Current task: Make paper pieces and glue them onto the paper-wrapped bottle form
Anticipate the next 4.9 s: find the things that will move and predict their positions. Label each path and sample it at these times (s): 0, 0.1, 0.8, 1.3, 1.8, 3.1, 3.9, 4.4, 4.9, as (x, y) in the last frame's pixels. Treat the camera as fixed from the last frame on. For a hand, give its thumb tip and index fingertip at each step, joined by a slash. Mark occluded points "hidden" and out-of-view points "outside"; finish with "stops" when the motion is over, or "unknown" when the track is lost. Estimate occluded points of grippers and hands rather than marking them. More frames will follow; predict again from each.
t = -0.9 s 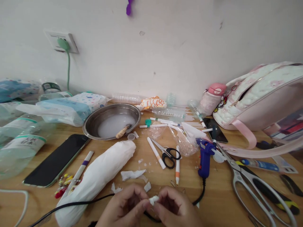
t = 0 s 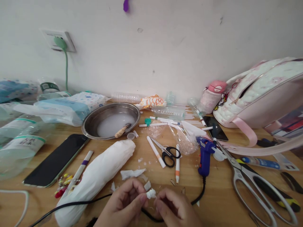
narrow twisted white tissue scrap: (151, 194) (151, 196) (151, 197) (154, 201) (153, 206) (155, 209) (152, 203) (155, 199) (157, 167)
left hand: (148, 194)/(144, 200) (148, 194)/(143, 201) (150, 193)/(144, 200) (154, 204)/(148, 209) (157, 203)/(148, 212) unknown
right hand: (155, 202)/(155, 211) (158, 197)/(159, 214) (153, 198)/(148, 207) (153, 203)/(153, 214) (148, 218)/(153, 217) (151, 210)/(154, 199) (160, 195)/(162, 201) (160, 194)/(162, 200) (163, 164)/(162, 169)

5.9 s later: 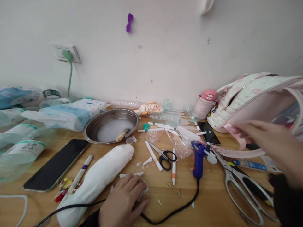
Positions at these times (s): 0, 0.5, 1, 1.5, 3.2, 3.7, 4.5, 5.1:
white tissue sheet: (188, 134) (188, 134) (198, 113) (149, 187) (159, 197) (157, 191) (169, 185) (173, 168)

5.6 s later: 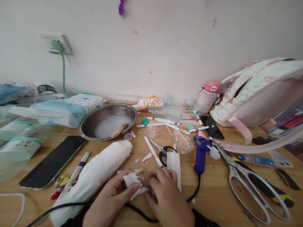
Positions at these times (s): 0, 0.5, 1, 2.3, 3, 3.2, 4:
small folded white tissue piece: (142, 191) (152, 174) (147, 186) (144, 195) (145, 201) (143, 202) (144, 196)
torn white tissue rectangle: (133, 182) (132, 182) (143, 196) (140, 202) (141, 207) (140, 207) (141, 203)
left hand: (142, 184)/(139, 183) (141, 179)/(139, 180) (149, 190)/(150, 194) (149, 192)/(153, 196) (148, 193)/(155, 200) (147, 193)/(153, 198) (147, 190)/(154, 197)
right hand: (146, 192)/(145, 189) (157, 181)/(159, 186) (157, 192)/(152, 199) (153, 192)/(151, 194) (152, 191)/(149, 193) (150, 192)/(147, 194) (150, 184)/(150, 189)

